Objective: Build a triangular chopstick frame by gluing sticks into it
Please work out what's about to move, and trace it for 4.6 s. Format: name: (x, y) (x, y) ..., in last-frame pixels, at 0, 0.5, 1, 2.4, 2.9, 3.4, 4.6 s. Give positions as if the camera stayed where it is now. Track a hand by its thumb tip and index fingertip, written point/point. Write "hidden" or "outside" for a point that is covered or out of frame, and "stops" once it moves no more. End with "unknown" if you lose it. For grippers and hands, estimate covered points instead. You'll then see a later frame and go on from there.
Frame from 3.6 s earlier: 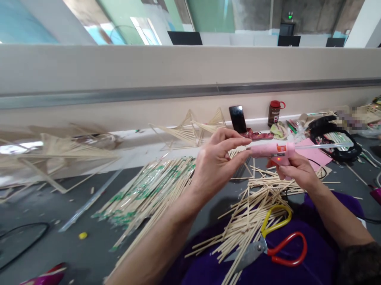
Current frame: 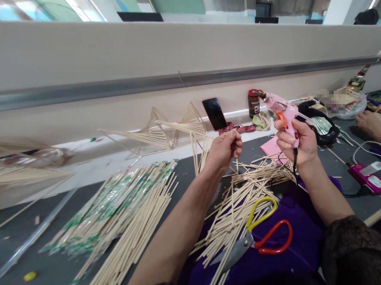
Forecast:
pink hot glue gun: (283, 109) (296, 104) (315, 97) hidden (302, 96) (306, 89) (240, 118)
left hand: (241, 128)/(240, 139) (258, 140)/(250, 139) (267, 136)/(267, 137) (271, 138)/(266, 142) (272, 136)/(272, 131) (274, 124)/(277, 119) (166, 149)/(169, 149)
right hand: (288, 118)/(277, 122) (297, 109)/(288, 112) (320, 99)/(302, 102) unknown

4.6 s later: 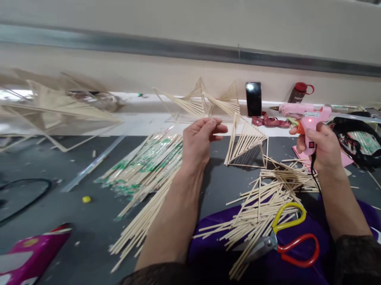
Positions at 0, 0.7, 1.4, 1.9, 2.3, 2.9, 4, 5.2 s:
pink hot glue gun: (307, 116) (328, 109) outside outside (338, 112) (313, 128) (330, 121) (340, 119)
wooden chopstick: hidden hidden hidden (316, 160) (267, 167) (266, 159) (262, 144) (238, 137)
left hand: (219, 125)/(220, 126) (268, 157)/(273, 161) (293, 162)/(293, 162) (315, 168)/(312, 171) (280, 173)/(269, 168) (279, 155)/(274, 158) (260, 150)/(259, 149) (239, 137)/(240, 142)
right hand: (306, 132)/(302, 130) (327, 124)/(322, 119) outside/(380, 108) outside/(380, 109) (324, 139)/(327, 129) (293, 149)/(300, 142) (312, 137)/(309, 137) (319, 135)/(318, 137)

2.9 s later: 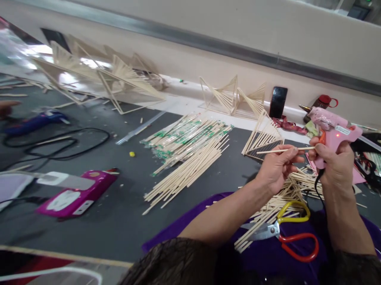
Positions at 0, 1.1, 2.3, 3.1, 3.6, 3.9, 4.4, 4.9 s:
pink hot glue gun: (335, 129) (352, 125) (362, 125) (345, 126) (343, 127) (338, 128) stops
wooden chopstick: (286, 150) (283, 138) (259, 130) (256, 132) stops
left hand: (298, 149)/(294, 150) (281, 142)/(280, 142) (260, 131)/(260, 135) (256, 133)/(256, 137) stops
right hand: (313, 144)/(321, 140) (333, 136)/(330, 137) (339, 136)/(338, 138) (327, 140)/(328, 140) (326, 140)/(327, 140) (320, 140)/(319, 140) (325, 139)/(321, 139) (324, 140)/(321, 140)

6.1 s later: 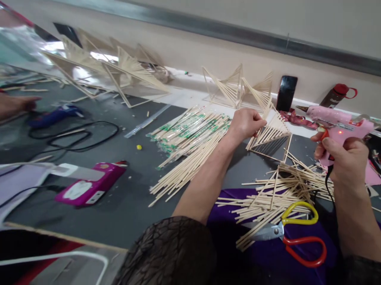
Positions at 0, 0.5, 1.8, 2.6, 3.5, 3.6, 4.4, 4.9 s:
pink hot glue gun: (338, 125) (348, 119) hidden outside outside outside outside outside
wooden chopstick: (261, 122) (270, 117) hidden hidden hidden hidden hidden hidden
wooden chopstick: hidden hidden hidden (273, 204) (264, 175) (261, 178) stops
left hand: (263, 124)/(261, 128) (271, 129)/(269, 127) (270, 180)/(265, 179) (266, 201)/(258, 206) (253, 188)/(249, 184) (249, 188)/(245, 186) (251, 184)/(247, 185) (238, 180)/(235, 176)
right hand: (320, 139)/(320, 141) (332, 133)/(331, 134) unknown

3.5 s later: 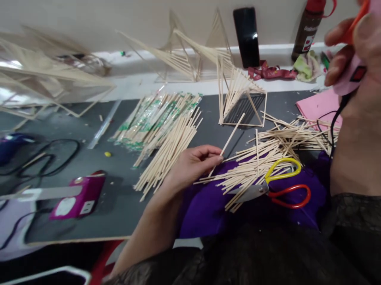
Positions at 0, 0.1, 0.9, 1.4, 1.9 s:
pink hot glue gun: (360, 59) (352, 69) (348, 62) outside (345, 48)
wooden chopstick: hidden hidden hidden (217, 152) (166, 147)
left hand: (224, 160)/(223, 158) (222, 162)/(221, 161) (228, 157)/(228, 159) (200, 157)/(201, 155) (163, 135)/(154, 143)
right hand: (355, 21)/(359, 1) (352, 22)/(350, 3) (337, 28)/(340, 16) (326, 40)/(326, 30) (328, 36)/(324, 25)

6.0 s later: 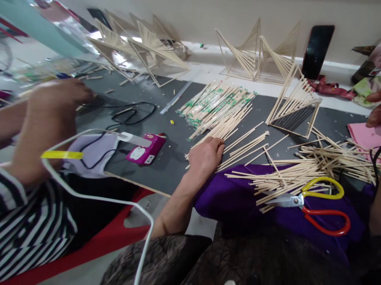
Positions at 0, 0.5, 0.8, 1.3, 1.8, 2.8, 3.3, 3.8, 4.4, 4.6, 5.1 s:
wooden chopstick: hidden (239, 133) (240, 112) (300, 93) (322, 128) (289, 110) (283, 96) (281, 99) (282, 96) stops
left hand: (224, 144)/(224, 144) (233, 143)/(233, 147) (246, 115)/(240, 110) (334, 103)/(324, 97) (349, 127)/(344, 119) (296, 114)/(289, 113) (285, 101)/(281, 104) (282, 103)/(279, 106) stops

